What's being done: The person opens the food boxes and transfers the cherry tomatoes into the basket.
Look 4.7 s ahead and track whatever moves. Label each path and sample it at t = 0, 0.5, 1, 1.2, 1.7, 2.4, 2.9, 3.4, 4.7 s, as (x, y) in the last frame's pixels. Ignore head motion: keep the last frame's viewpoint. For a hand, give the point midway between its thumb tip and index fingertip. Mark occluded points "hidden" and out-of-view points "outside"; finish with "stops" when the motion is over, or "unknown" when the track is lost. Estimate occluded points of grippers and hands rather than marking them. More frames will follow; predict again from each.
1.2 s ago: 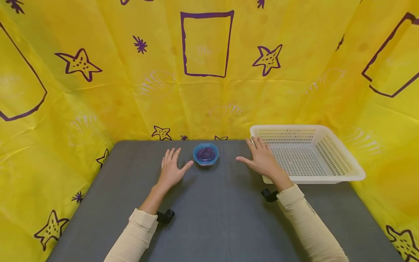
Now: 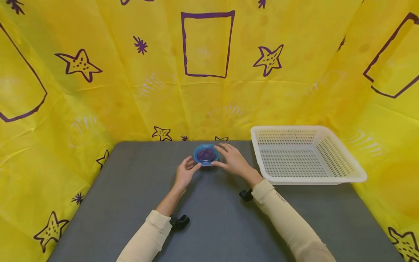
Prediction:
left hand: (193, 161) (196, 164) stops
right hand: (211, 156) (208, 162) stops

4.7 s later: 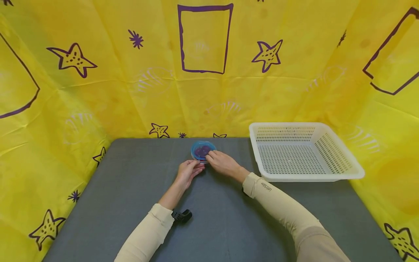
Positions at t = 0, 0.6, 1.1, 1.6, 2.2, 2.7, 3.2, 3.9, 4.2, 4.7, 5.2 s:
blue plastic lid: (204, 150) (204, 150) (206, 148) (212, 150) (220, 155) (224, 165) (227, 178) (232, 193) (235, 194) stops
right hand: (206, 160) (206, 159) (209, 152) (216, 149) (223, 149) (226, 155) (227, 166) (231, 179) (234, 180) stops

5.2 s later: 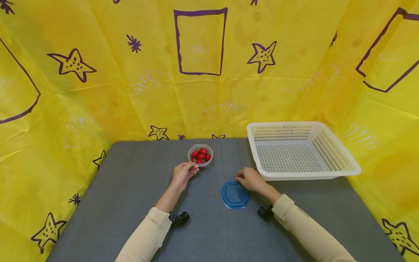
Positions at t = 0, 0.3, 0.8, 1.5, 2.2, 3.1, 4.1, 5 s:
right hand: (235, 181) (232, 180) (228, 173) (220, 152) (204, 149) (196, 156) stops

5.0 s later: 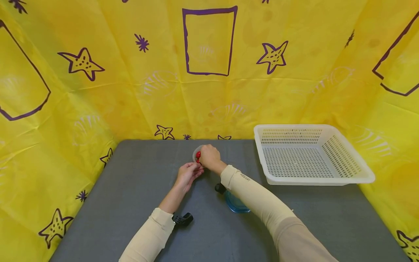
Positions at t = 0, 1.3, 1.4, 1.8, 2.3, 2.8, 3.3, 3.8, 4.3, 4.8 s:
red cherry tomato: hidden hidden hidden (205, 153) (209, 148) (214, 143) (226, 134) (243, 128) (260, 130) (270, 136)
right hand: (199, 158) (202, 159) (202, 159) (201, 157) (203, 152) (211, 144) (223, 135) (241, 128) (258, 129) (268, 135)

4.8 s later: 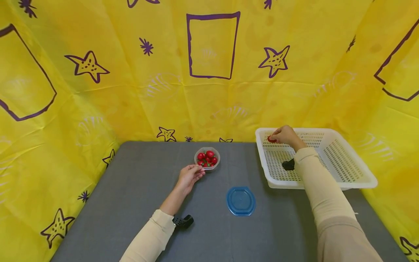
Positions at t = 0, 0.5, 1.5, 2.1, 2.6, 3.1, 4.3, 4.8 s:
red cherry tomato: (272, 139) (267, 145) (269, 152) stops
right hand: (270, 138) (265, 144) (271, 150) (274, 137) (257, 130) (237, 130) (210, 146) (206, 154)

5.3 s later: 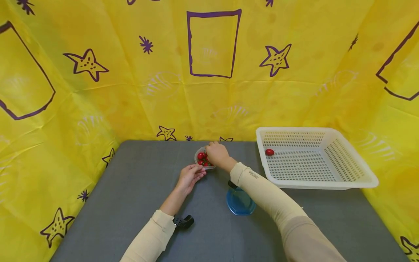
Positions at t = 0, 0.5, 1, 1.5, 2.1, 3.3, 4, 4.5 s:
red cherry tomato: (208, 154) (208, 154) (208, 154) (211, 150) (214, 143) (242, 123) (266, 124) (275, 132)
right hand: (205, 155) (205, 155) (205, 154) (207, 151) (211, 145) (241, 124) (264, 129) (273, 138)

